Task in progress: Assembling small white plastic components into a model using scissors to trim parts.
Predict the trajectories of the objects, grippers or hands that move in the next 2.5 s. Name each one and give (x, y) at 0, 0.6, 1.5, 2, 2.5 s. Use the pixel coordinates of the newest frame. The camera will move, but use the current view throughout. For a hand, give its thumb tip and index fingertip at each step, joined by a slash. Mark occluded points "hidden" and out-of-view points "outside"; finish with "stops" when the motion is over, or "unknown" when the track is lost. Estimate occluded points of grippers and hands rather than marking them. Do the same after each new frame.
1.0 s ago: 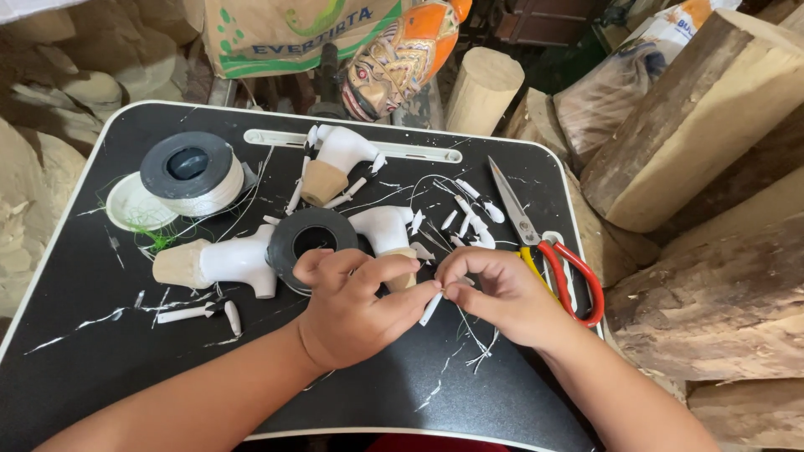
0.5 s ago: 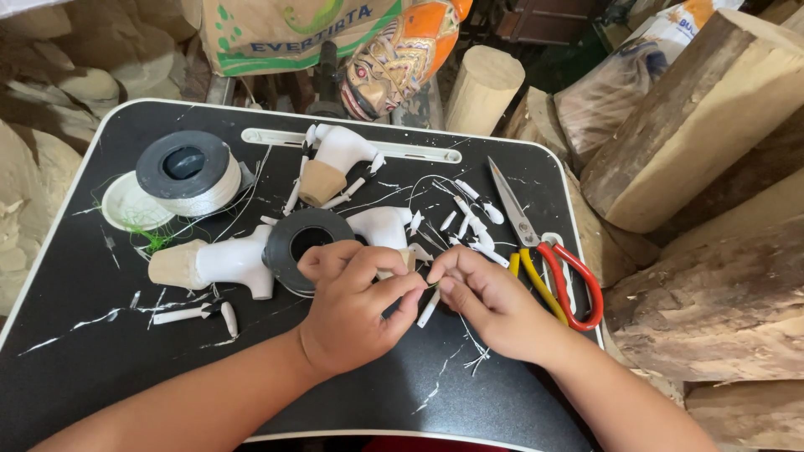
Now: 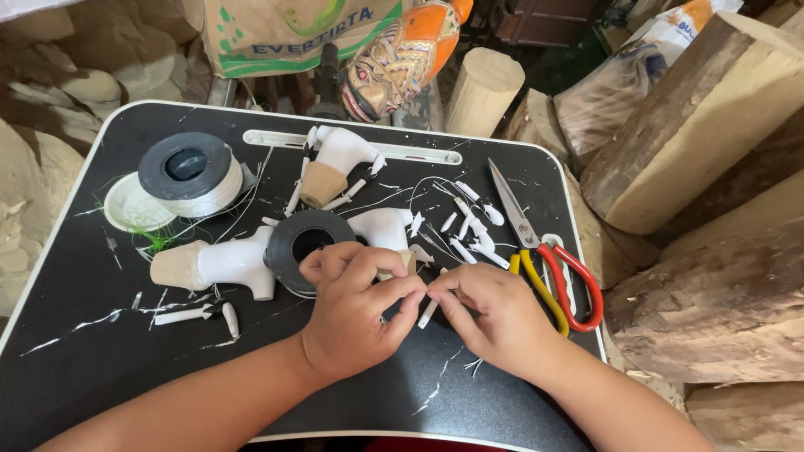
right hand: (434, 295)/(432, 297) (446, 281)/(445, 290) (434, 291)/(436, 298) (435, 294)/(436, 298) (430, 297)/(433, 302)

